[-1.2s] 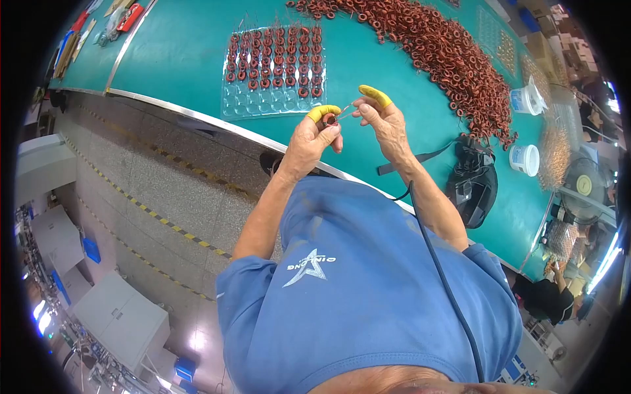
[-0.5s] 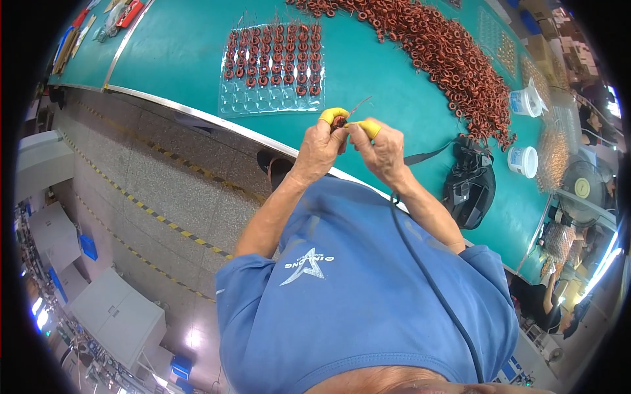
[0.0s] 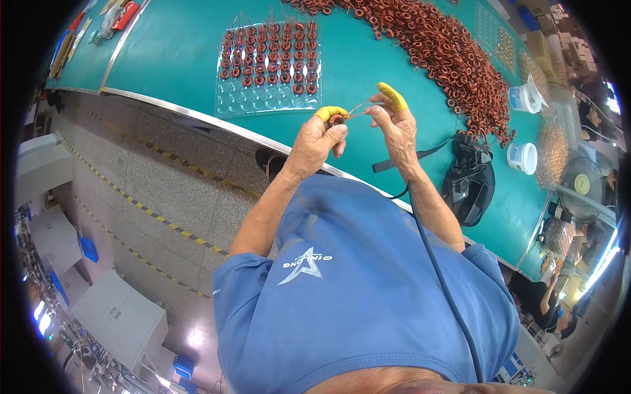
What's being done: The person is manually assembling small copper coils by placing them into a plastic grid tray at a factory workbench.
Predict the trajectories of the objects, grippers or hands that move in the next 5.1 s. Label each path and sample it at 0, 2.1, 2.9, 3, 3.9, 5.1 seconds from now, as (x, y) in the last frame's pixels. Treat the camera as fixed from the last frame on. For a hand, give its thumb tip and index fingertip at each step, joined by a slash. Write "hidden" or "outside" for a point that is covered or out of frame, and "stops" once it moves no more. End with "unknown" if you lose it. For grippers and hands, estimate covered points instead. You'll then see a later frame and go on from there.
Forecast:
copper wire ring coil: (336, 121) (342, 129) (330, 127) (330, 127) (226, 85) (236, 84)
left hand: (344, 125)/(347, 119) (344, 127)/(352, 121) (328, 122)/(337, 119) (329, 122)/(338, 119) (230, 84)/(227, 83) (294, 125)/(292, 117)
right hand: (374, 106)/(378, 88) (352, 125)/(351, 135) (339, 118)/(339, 122) (339, 117)/(340, 121) (340, 118)/(338, 123) (380, 52)/(386, 43)

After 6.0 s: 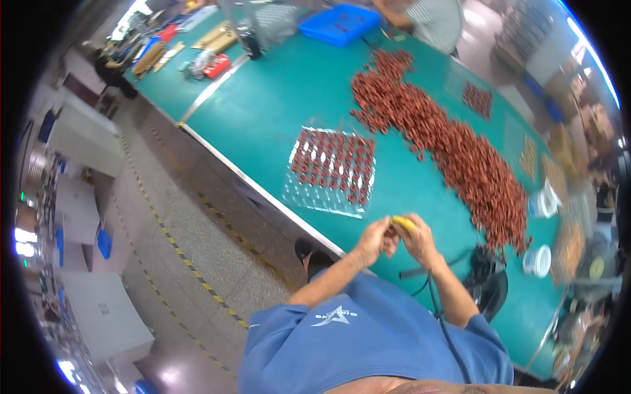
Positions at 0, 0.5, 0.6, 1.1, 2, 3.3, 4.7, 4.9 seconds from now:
copper wire ring coil: (391, 230) (389, 232) (391, 231) (391, 239) (387, 232) (366, 229) (358, 240) (363, 241)
left hand: (384, 216)/(394, 229) (388, 228)/(392, 229) (389, 228)/(394, 227) (393, 234)/(393, 241) (392, 234)/(396, 226) (372, 231)/(376, 223) (367, 240)/(364, 233) (369, 246)/(366, 236)
right hand: (396, 227)/(396, 219) (394, 228)/(391, 229) (397, 225)/(392, 229) (401, 235)/(404, 233) (402, 228)/(405, 225) (388, 230)/(379, 234) (381, 234)/(374, 241) (378, 234)/(373, 243)

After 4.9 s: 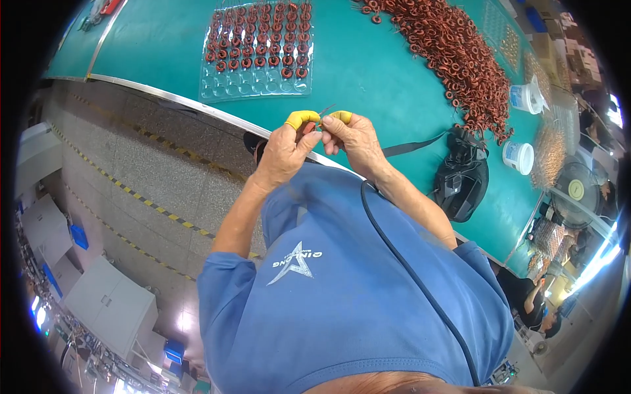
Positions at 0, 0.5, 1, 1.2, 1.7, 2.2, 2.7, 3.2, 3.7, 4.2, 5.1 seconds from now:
copper wire ring coil: (309, 128) (310, 125) (306, 123) (306, 132) (198, 87) (206, 71) stops
copper wire ring coil: hidden hidden hidden hidden hidden hidden (367, 11) (355, 58) (328, 99) (323, 110) (312, 110)
left hand: (318, 132)/(313, 120) (314, 128)/(315, 120) (307, 119)/(315, 114) (308, 125)/(316, 123) (197, 85)/(195, 84) (207, 70)/(205, 67) (198, 101)/(194, 96) (290, 95)/(285, 80) (341, 102)/(334, 91) (333, 114)/(334, 103) (319, 113)/(318, 98)
right hand: (328, 116)/(323, 128) (330, 120)/(331, 128) (347, 102)/(330, 106) (337, 107)/(321, 112) (368, 105)/(357, 111) (380, 100)/(374, 101) (368, 18)/(368, 7) (360, 48)/(361, 38) (343, 86)/(338, 83) (334, 97)/(334, 92) (337, 96)/(332, 100)

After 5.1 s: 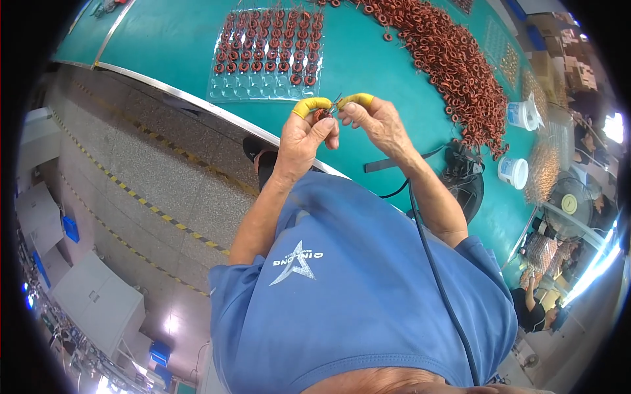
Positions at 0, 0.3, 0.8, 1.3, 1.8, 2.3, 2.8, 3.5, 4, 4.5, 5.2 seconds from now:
copper wire ring coil: (321, 116) (318, 117) (343, 125) (361, 132) (357, 116) (360, 126) (382, 126) (370, 131) (365, 130) (344, 140) (259, 87)
left hand: (329, 119)/(329, 105) (330, 119)/(325, 108) (327, 119)/(341, 122) (342, 131)/(350, 124) (343, 112)/(344, 105) (342, 126)/(350, 103) (369, 131)/(370, 112) (355, 127)/(355, 108) (347, 122)/(355, 122) (329, 130)/(336, 131) (265, 87)/(263, 84)
right hand: (347, 105)/(340, 108) (346, 112)/(345, 109) (347, 117)/(345, 117) (353, 127)/(357, 123) (374, 114)/(362, 122) (362, 123)/(359, 133) (386, 123)/(380, 128) (368, 125)/(381, 107) (357, 128)/(355, 114) (338, 131)/(338, 121) (354, 129)/(348, 127)

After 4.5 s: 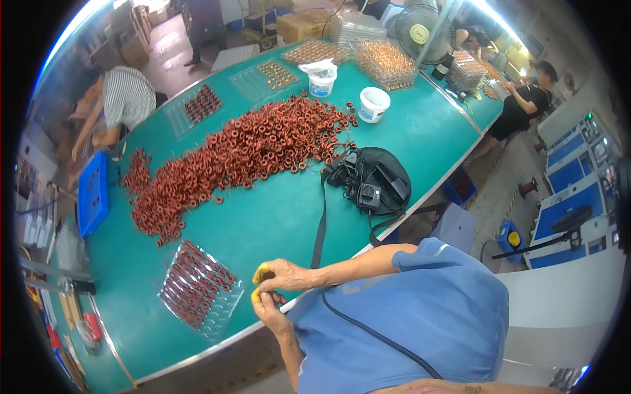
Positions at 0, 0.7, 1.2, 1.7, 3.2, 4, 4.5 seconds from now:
copper wire ring coil: (265, 294) (219, 311) hidden hidden (221, 294) stops
copper wire ring coil: hidden hidden hidden hidden (253, 249) (260, 261) (248, 268)
left hand: (262, 292)/(267, 285) (223, 305)/(220, 304) (219, 299)/(215, 297) (226, 311)/(222, 309) (251, 256)/(254, 247) (266, 263)/(259, 253) (251, 264)/(248, 260)
right hand: (263, 289)/(258, 282) (274, 268)/(274, 268) (271, 201)/(267, 191) (274, 174)/(273, 171) (263, 255)/(240, 243) (261, 252)/(266, 254) (253, 247)/(257, 252)

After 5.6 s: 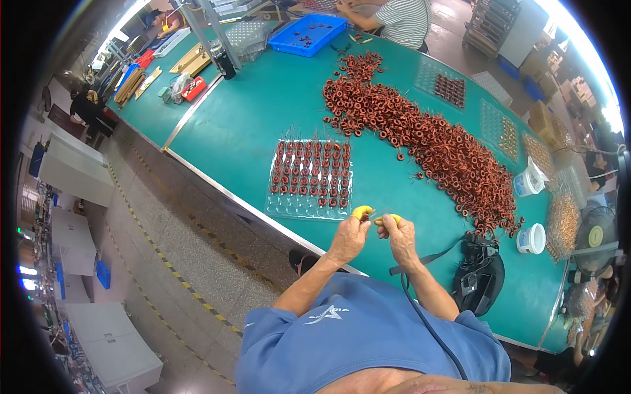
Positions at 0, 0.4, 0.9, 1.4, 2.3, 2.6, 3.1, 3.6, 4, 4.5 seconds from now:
copper wire ring coil: (364, 218) (367, 225) (372, 224) (358, 205) (370, 224) (370, 233) (374, 227) (373, 227) (333, 231) (283, 215)
left hand: (371, 222)/(371, 212) (370, 222)/(375, 228) (377, 226)/(382, 223) (364, 206)/(368, 201) (375, 233)/(373, 218) (374, 229)/(378, 221) (370, 223)/(379, 224) (371, 224)/(377, 224) (334, 228)/(337, 224) (287, 210)/(287, 209)
right hand: (387, 215)/(377, 222) (387, 215)/(381, 214) (398, 217)/(389, 217) (395, 208)/(384, 214) (385, 217)/(384, 223) (381, 229)/(381, 231) (387, 215)/(381, 218) (390, 215)/(387, 221) (385, 225)/(381, 230) (383, 228)/(378, 235)

